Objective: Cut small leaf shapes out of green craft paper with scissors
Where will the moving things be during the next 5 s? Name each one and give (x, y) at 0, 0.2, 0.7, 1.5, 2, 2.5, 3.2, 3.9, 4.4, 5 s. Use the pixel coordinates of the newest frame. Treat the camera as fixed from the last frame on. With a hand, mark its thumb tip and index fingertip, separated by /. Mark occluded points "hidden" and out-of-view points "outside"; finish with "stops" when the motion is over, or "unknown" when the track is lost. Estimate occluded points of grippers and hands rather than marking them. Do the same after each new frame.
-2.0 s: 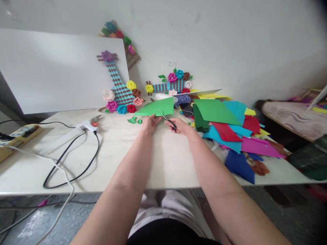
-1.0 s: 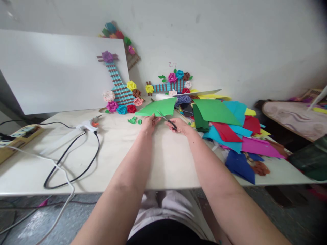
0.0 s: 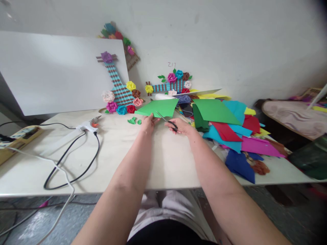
green craft paper sheet: (160, 108) (161, 108) (163, 109) (164, 109) (165, 109) (165, 111) (165, 112) stops

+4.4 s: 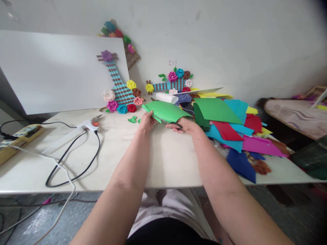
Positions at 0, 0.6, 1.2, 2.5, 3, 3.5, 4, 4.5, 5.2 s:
green craft paper sheet: (166, 112) (165, 113) (166, 113) (166, 113) (167, 113) (166, 108) (167, 107) (156, 110) (157, 113)
black-handled scissors: (172, 124) (171, 123) (172, 124) (172, 124) (172, 124) (166, 122) (164, 120) (154, 119) (154, 122)
left hand: (153, 111)/(154, 110) (153, 111)/(153, 109) (153, 111)/(153, 109) (152, 111)/(153, 110) (153, 111)/(153, 110) (152, 114)/(154, 114) (157, 116)/(156, 116) (147, 114)/(144, 116) (145, 117)/(143, 118)
right hand: (167, 127)/(168, 127) (166, 128)/(169, 125) (167, 128)/(168, 129) (165, 129)/(167, 129) (166, 128)/(168, 130) (160, 125)/(163, 125) (159, 124)/(164, 124) (148, 123)/(155, 124) (149, 126)/(153, 126)

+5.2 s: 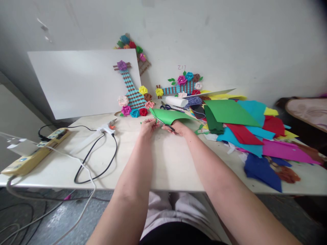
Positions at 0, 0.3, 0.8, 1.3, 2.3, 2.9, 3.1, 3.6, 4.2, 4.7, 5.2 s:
green craft paper sheet: (169, 116) (169, 116) (171, 117) (170, 117) (169, 116) (168, 116) (168, 116) (168, 115) (167, 116) (176, 117) (176, 116)
left hand: (157, 120)/(155, 121) (157, 120)/(155, 120) (157, 122)/(157, 121) (157, 122)/(154, 116) (157, 122)/(155, 114) (157, 122)/(154, 114) (156, 122)/(154, 114) (157, 122)/(155, 114) (157, 122)/(154, 114) (158, 122)/(155, 114) (160, 121)/(157, 121)

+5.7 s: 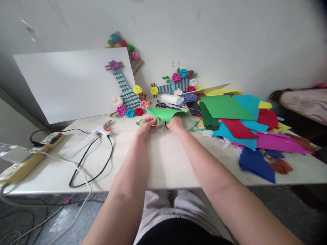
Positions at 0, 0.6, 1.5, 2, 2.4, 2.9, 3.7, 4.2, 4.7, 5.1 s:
green craft paper sheet: (166, 114) (171, 119) stops
right hand: (167, 123)/(170, 122) (163, 128)/(165, 131) (158, 122)/(157, 124) (158, 122)/(157, 124) (159, 122)/(158, 124) (160, 122)/(159, 125) (159, 122)/(159, 124) (158, 120)/(159, 124) (157, 122)/(159, 125) (154, 122)/(157, 126)

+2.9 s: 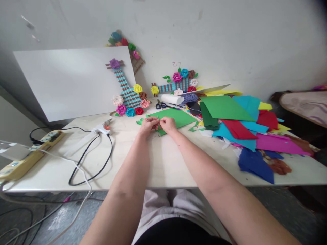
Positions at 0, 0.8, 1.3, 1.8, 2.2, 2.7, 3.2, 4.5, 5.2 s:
small green paper leaf: (159, 122) (158, 123) (158, 122) (157, 122) (155, 121) (158, 122) (157, 122) (164, 121) (166, 121)
left hand: (160, 120)/(159, 121) (158, 119)/(156, 120) (159, 119)/(157, 121) (158, 117)/(155, 119) (155, 115)/(151, 120) (159, 117)/(156, 120) (158, 116)/(155, 119) (164, 121)/(161, 124) (166, 121)/(162, 125)
right hand: (160, 122)/(159, 125) (159, 121)/(159, 123) (158, 120)/(160, 123) (157, 121)/(159, 125) (155, 122)/(157, 125) (158, 120)/(159, 123) (156, 120)/(159, 122) (162, 115)/(164, 118) (166, 112)/(168, 118)

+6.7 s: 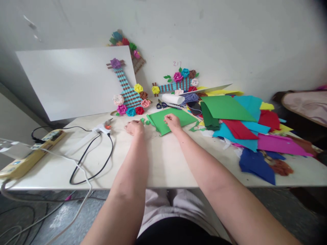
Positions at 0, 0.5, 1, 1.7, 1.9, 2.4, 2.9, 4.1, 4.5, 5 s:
green craft paper sheet: (172, 120) (172, 120) (170, 120) (166, 115) (164, 114) (163, 111) (166, 111) (167, 100) (165, 111) (165, 108)
right hand: (165, 118)/(165, 119) (164, 122)/(162, 122) (175, 122)/(179, 122) unknown

